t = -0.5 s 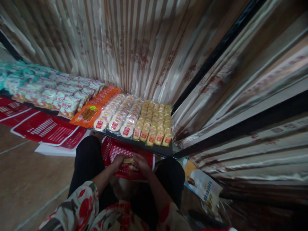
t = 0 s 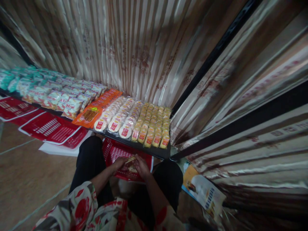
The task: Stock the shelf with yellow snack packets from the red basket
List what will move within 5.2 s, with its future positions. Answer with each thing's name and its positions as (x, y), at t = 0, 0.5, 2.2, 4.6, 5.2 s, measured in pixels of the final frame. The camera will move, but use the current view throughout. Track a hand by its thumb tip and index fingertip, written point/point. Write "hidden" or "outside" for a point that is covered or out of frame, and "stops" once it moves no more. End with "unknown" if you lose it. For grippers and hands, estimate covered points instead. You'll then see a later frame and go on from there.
left hand: (130, 158)/(130, 162) (128, 156)/(131, 164) (127, 155)/(128, 154) (130, 160)/(129, 160) (127, 161)/(129, 158)
right hand: (135, 154)/(135, 157) (134, 156)/(134, 157) (132, 161)/(133, 162) (128, 166)/(131, 159) (130, 165)/(129, 160)

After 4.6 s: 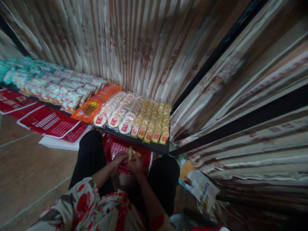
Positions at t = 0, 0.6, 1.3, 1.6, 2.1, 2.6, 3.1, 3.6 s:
yellow snack packets: (130, 155) (128, 156) (128, 155) (130, 155) (131, 157) (135, 159) (143, 154) (158, 149)
left hand: (130, 155)/(129, 155) (126, 156)/(129, 153) (128, 155)/(129, 155) (129, 154)/(130, 155) (127, 155)/(129, 155) (132, 159)/(134, 157) (141, 158)/(142, 151) (155, 149)/(156, 143)

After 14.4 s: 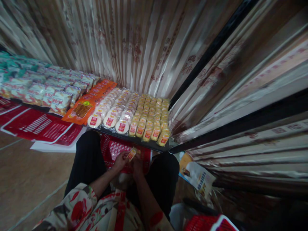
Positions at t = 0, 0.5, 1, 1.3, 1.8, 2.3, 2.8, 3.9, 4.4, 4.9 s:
yellow snack packets: (132, 154) (132, 154) (130, 154) (131, 155) (132, 156) (139, 157) (153, 147) (157, 139) (158, 136) (158, 136)
left hand: (131, 159)/(131, 154) (131, 158)/(129, 155) (131, 158)/(127, 155) (131, 161)/(130, 155) (129, 161)/(131, 155) (135, 162)/(137, 156) (148, 150)/(150, 144) (151, 145)/(153, 137) (152, 145)/(156, 138) (154, 143)/(158, 136)

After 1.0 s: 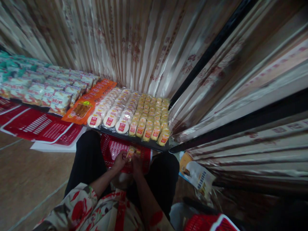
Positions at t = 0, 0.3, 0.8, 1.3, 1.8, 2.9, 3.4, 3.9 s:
yellow snack packets: (130, 154) (131, 155) (132, 156) (139, 157) (153, 147) (157, 139) (158, 136) (158, 136)
left hand: (131, 158)/(127, 154) (131, 160)/(130, 155) (129, 161)/(131, 155) (135, 162)/(137, 156) (148, 150)/(150, 143) (151, 144)/(153, 136) (152, 144)/(156, 137) (154, 143)/(157, 135)
right hand: (132, 154)/(131, 154) (131, 157)/(131, 155) (132, 160)/(134, 156) (140, 163)/(141, 157) (151, 157)/(156, 148) (154, 152)/(156, 143) (157, 152)/(161, 143) (159, 144)/(167, 136)

